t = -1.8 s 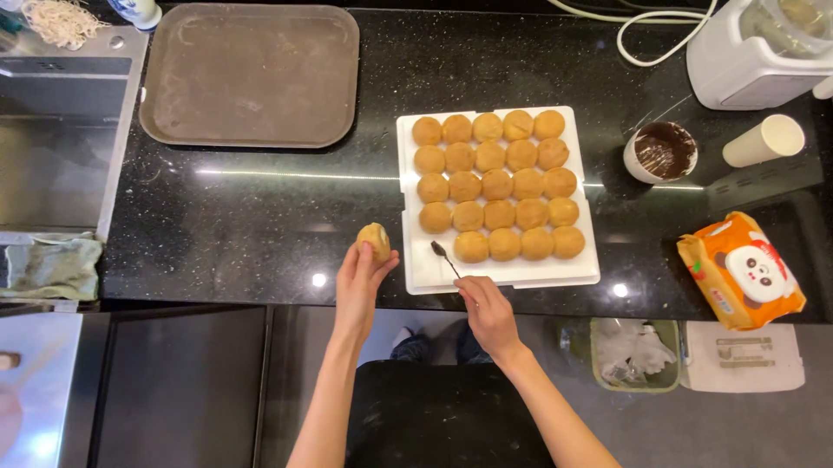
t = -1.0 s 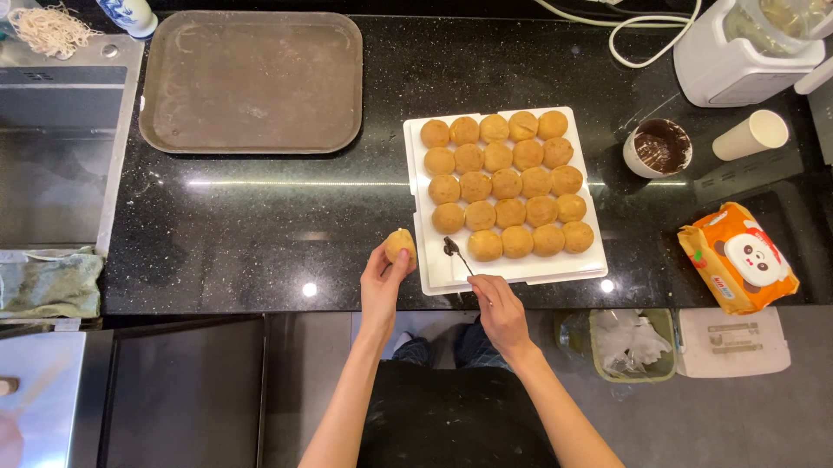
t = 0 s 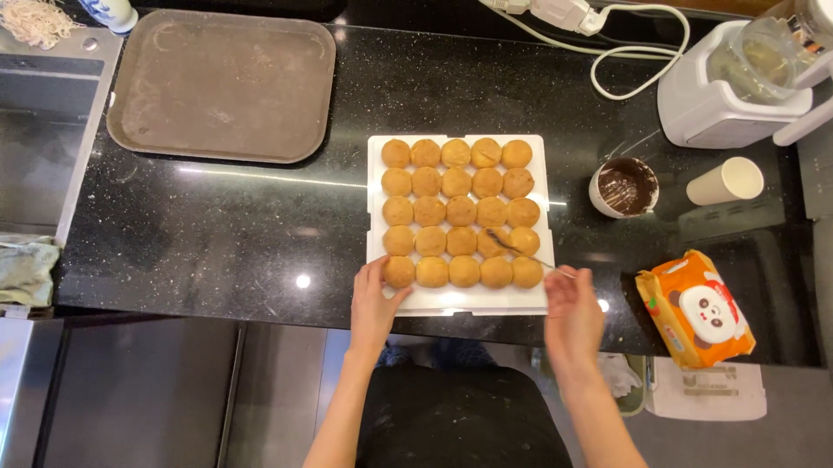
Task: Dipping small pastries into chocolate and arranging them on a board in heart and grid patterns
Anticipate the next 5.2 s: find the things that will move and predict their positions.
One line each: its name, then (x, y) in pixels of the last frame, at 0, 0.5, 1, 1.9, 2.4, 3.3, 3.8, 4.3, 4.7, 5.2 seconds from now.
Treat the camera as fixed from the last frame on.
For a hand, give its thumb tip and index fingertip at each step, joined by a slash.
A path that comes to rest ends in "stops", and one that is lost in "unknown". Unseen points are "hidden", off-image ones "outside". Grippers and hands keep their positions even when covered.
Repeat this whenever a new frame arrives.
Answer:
long metal spoon: (527, 256) (657, 205) (672, 218) (467, 293) (432, 298) (491, 283) (649, 213) (656, 222) stops
round golden pastry: (432, 272) (432, 272) (435, 272) (319, 245) (314, 255) (349, 263) (389, 258) (397, 253) (370, 279) (356, 281)
left hand: (413, 293)/(386, 259) (421, 288)/(390, 251) (449, 290)/(420, 255) (325, 247)/(317, 230) (329, 266)/(312, 233) (369, 278)/(337, 244) (406, 268)/(376, 244) (415, 265)/(382, 243) (390, 288)/(354, 269) (375, 291)/(340, 273)
right hand: (588, 270)/(567, 269) (670, 212)/(657, 204) (709, 228)/(681, 223) (500, 309)/(481, 307) (445, 319)/(438, 312) (544, 301)/(526, 296) (682, 218)/(660, 216) (569, 206)/(567, 201) (501, 173)/(506, 165) (509, 163)/(517, 159)

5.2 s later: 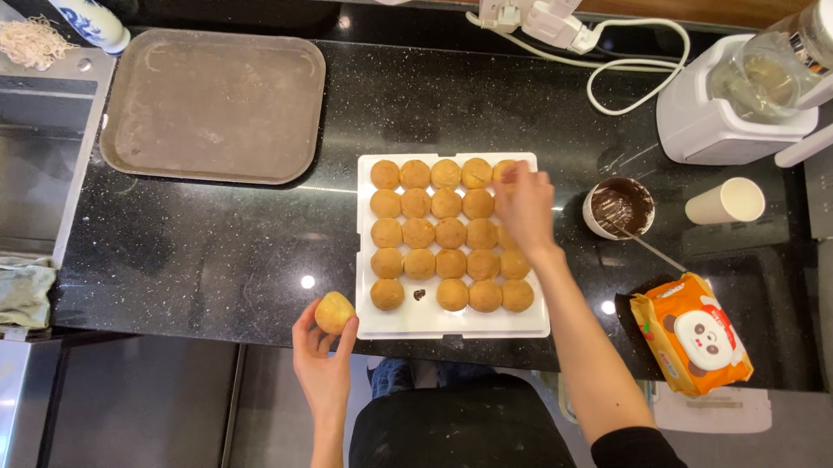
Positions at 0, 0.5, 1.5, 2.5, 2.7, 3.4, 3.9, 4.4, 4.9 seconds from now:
long metal spoon: (646, 246) (646, 246) (646, 246) (646, 246) (646, 246) (646, 246) (646, 246) (641, 227) (650, 237)
round golden pastry: (335, 312) (332, 311) (377, 303) (420, 294) stops
left hand: (353, 322)/(319, 302) (349, 322)/(318, 300) (390, 318)/(359, 288) (427, 318)/(411, 282) (394, 323)/(368, 284) (392, 315)/(377, 290) (443, 315)/(437, 292) (446, 305)/(421, 284) (388, 294)/(362, 282)
right hand: (493, 185)/(502, 180) (463, 247)/(485, 216) (518, 256)/(525, 250) (444, 316)/(441, 298) (423, 313)/(423, 286) (433, 308)/(430, 283) (636, 267)/(651, 266) (647, 230)/(641, 225) (537, 312)/(548, 293)

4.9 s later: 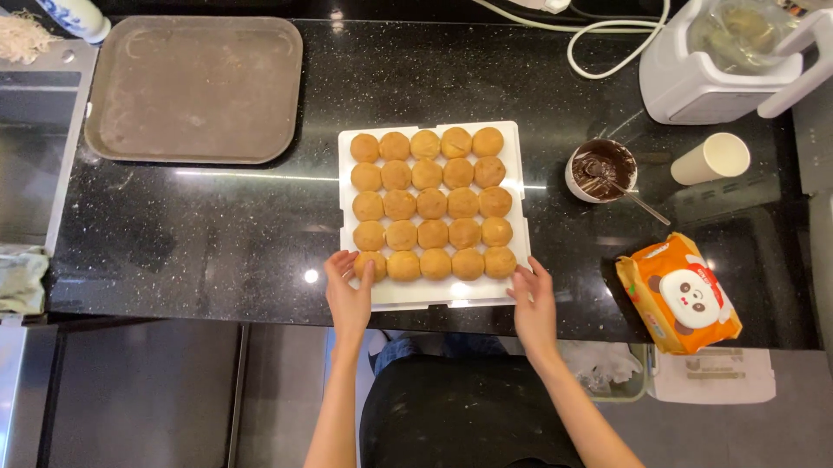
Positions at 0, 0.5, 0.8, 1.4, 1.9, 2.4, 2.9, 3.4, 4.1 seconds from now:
long metal spoon: (633, 198) (633, 198) (633, 198) (633, 198) (633, 198) (633, 198) (633, 198) (638, 181) (640, 200)
left hand: (371, 264)/(345, 253) (375, 265)/(349, 254) (375, 265)/(349, 256) (378, 264)/(349, 253) (353, 234)/(348, 227) (378, 240)/(349, 219) (392, 248)/(381, 232) (420, 286)/(393, 247) (419, 279)/(394, 249)
right hand: (521, 276)/(533, 258) (509, 278)/(527, 257) (508, 281)/(530, 258) (406, 288)/(407, 255) (409, 281)/(416, 251) (441, 265)/(442, 247) (613, 255)/(617, 247) (659, 185)/(644, 184) (686, 215)/(661, 208)

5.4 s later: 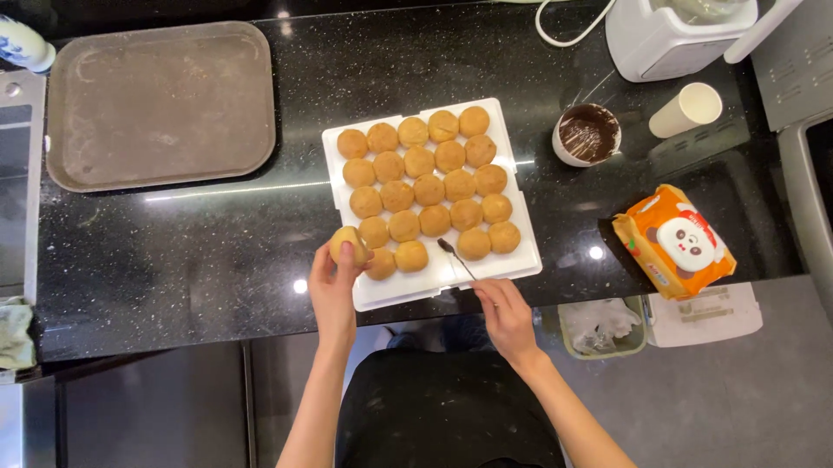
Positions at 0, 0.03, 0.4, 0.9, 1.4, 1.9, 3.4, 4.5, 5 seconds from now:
long metal spoon: (462, 264) (459, 264) (451, 271) (457, 267) (512, 250) (582, 207) (625, 153) stops
round golden pastry: (348, 246) (346, 247) (354, 259) (371, 260) (408, 257) (443, 248) stops
left hand: (349, 243)/(349, 235) (346, 245)/(347, 237) (350, 257)/(349, 239) (379, 264)/(362, 243) (431, 271)/(397, 238) (446, 266)/(438, 236) (457, 216)/(443, 195) (470, 258)/(459, 230) (478, 261)/(464, 229)
right hand: (483, 290)/(475, 285) (478, 293)/(471, 287) (468, 295)/(461, 288) (473, 290)/(465, 283) (559, 254)/(536, 258) (650, 219)/(620, 220) (509, 211)/(501, 213) (497, 220)/(487, 222) (498, 256)/(516, 217)

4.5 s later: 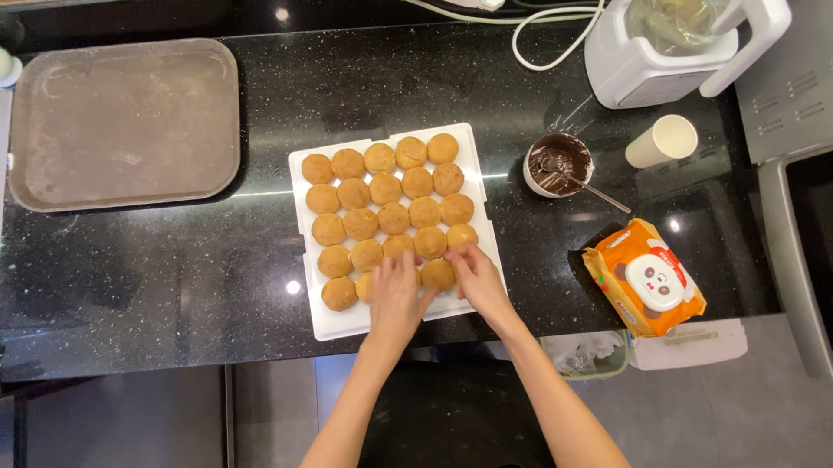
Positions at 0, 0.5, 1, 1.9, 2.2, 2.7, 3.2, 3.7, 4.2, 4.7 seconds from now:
left hand: (431, 293)/(419, 266) (442, 293)/(426, 263) (444, 290)/(427, 260) (451, 187)/(437, 164) (454, 189)/(440, 161) (449, 179)/(446, 165) (420, 188)/(412, 172) (428, 188)/(425, 176) (446, 297)/(424, 263) (442, 292)/(424, 263)
right hand: (459, 256)/(449, 256) (461, 291)/(480, 251) (468, 281)/(489, 245) (477, 215)/(476, 199) (470, 220)/(469, 201) (473, 186)/(471, 166) (441, 190)/(452, 165) (447, 192)/(449, 173) (464, 291)/(480, 256) (543, 251)/(560, 236)

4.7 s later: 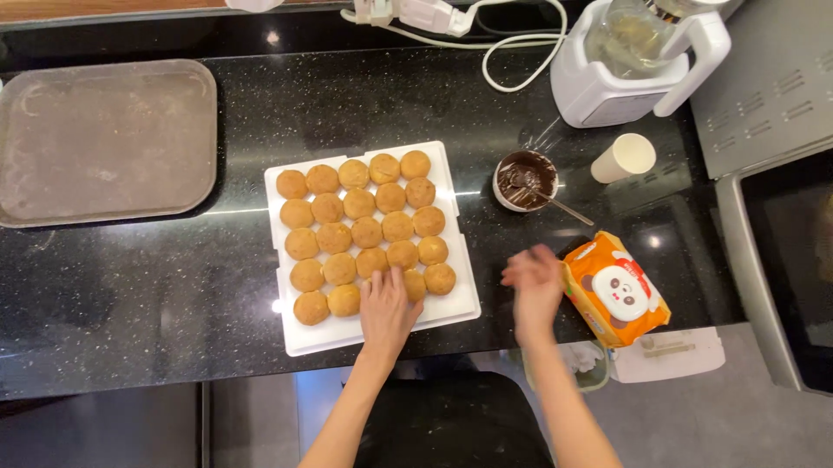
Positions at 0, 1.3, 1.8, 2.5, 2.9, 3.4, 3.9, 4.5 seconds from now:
long metal spoon: (558, 204) (558, 195) (501, 271) (422, 306) (461, 299) (477, 273) (552, 226) (559, 205)
round golden pastry: (411, 285) (349, 296) (335, 291) (317, 293) (324, 300) (405, 292) (411, 288) (411, 288)
left hand: (418, 303)/(398, 275) (331, 302)/(348, 285) (330, 295)/(322, 272) (328, 305)/(304, 283) (346, 314)/(305, 285) (418, 308)/(385, 278) (426, 295)/(397, 276) (452, 291)/(432, 260)
right hand: (514, 262)/(531, 247) (577, 217)/(571, 209) (556, 268)/(530, 275) (433, 330)/(427, 322) (501, 304)/(479, 305) (506, 283)/(496, 284) (601, 237)/(576, 235) (595, 204)/(569, 205)

